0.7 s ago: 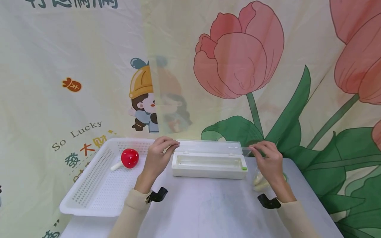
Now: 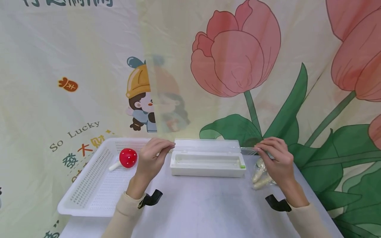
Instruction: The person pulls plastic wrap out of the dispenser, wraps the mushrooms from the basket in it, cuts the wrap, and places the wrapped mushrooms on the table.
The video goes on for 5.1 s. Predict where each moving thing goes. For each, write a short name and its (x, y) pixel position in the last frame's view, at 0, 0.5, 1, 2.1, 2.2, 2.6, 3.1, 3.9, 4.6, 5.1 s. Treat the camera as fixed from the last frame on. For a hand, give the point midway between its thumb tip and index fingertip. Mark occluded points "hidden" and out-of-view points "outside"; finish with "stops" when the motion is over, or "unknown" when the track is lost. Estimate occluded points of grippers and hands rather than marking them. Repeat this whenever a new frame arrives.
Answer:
clear plastic wrap sheet: (214, 149) (215, 146) (215, 157) (209, 204) (209, 203) (208, 202) (207, 204) stops
left hand: (171, 146) (170, 140) (168, 163) outside outside outside unknown
right hand: (256, 149) (259, 144) (261, 160) outside outside outside (251, 236) (235, 218) stops

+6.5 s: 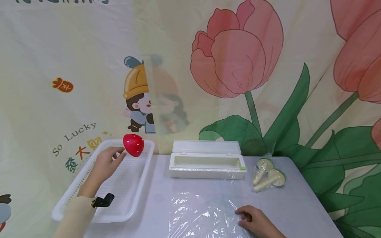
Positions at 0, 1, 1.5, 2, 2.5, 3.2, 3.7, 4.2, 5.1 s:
red-capped toy mushroom: (132, 146) (208, 192) (216, 203) (215, 202) (216, 203) (215, 203) (215, 206) stops
clear plastic wrap sheet: (205, 211) (205, 211) (205, 211) (205, 211) (214, 219) (213, 215) (210, 208) stops
left hand: (124, 153) (198, 197) (206, 207) (205, 209) (203, 210) (199, 212) (200, 214) stops
right hand: (236, 221) (236, 221) (237, 222) (247, 233) outside (242, 227) (230, 202) (225, 192) (217, 195)

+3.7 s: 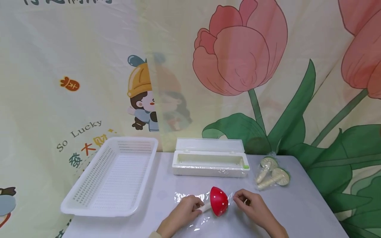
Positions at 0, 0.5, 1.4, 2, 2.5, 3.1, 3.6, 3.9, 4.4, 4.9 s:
clear plastic wrap sheet: (211, 205) (210, 203) (210, 202) (208, 199) (208, 199) (203, 201) (203, 201) (203, 201) (206, 196) (207, 195)
left hand: (202, 211) (202, 213) (202, 213) (202, 212) (201, 212) (181, 229) (182, 237) (179, 227) (184, 197) (191, 194)
right hand: (232, 200) (227, 189) (219, 192) (219, 183) (216, 187) (220, 198) (218, 199) (217, 199) stops

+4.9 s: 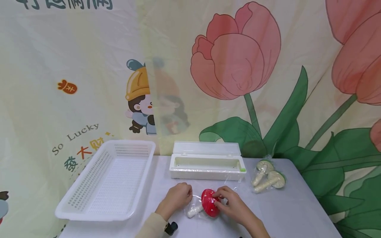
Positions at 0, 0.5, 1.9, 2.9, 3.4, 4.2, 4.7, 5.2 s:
red-capped toy mushroom: (208, 204) (208, 202) (208, 194) (207, 191) (209, 193) (209, 195) (213, 195) (213, 195)
clear plastic wrap sheet: (205, 198) (203, 198) (204, 190) (205, 189) (207, 189) (205, 191) (209, 191) (217, 191)
left hand: (188, 197) (186, 209) (195, 209) (193, 204) (194, 203) (194, 203) (200, 187) (223, 173)
right hand: (212, 202) (208, 203) (208, 192) (204, 191) (206, 191) (220, 185) (243, 171) (244, 170)

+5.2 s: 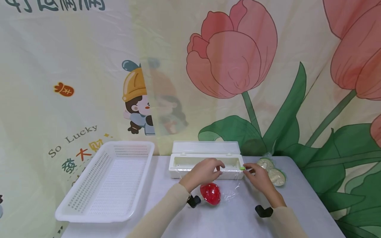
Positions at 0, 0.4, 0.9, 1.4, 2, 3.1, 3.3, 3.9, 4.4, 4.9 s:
clear plastic wrap sheet: (217, 190) (221, 189) (225, 189) (225, 189) (225, 189) (210, 190) stops
green sliding cutter tab: (242, 168) (242, 168) (242, 168) (241, 168) (240, 168) (205, 168) (199, 168) (178, 167) (173, 167) (171, 167)
left hand: (222, 172) (236, 168) (239, 168) (237, 169) (236, 170) (201, 169) (194, 169) (173, 168) (167, 167) (165, 168)

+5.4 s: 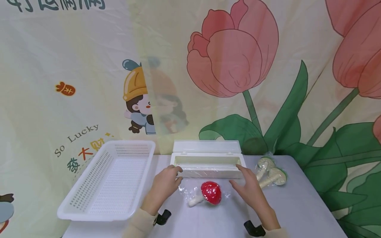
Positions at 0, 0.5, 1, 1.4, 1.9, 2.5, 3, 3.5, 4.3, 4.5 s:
red-capped toy mushroom: (209, 194) (207, 195) (211, 199) (215, 205) (215, 201) (213, 202) (212, 198) (210, 194) (206, 197) (205, 197)
clear plastic wrap sheet: (207, 189) (205, 192) (209, 194) (209, 201) (208, 199) (209, 200) (208, 198) (207, 195) (202, 197) (202, 197)
left hand: (180, 177) (196, 203) (198, 211) (199, 214) (196, 206) (196, 202) (193, 200) (189, 199) (186, 198) (184, 197)
right hand: (232, 174) (205, 196) (211, 199) (215, 200) (214, 195) (215, 195) (223, 196) (226, 189) (214, 196) (214, 197)

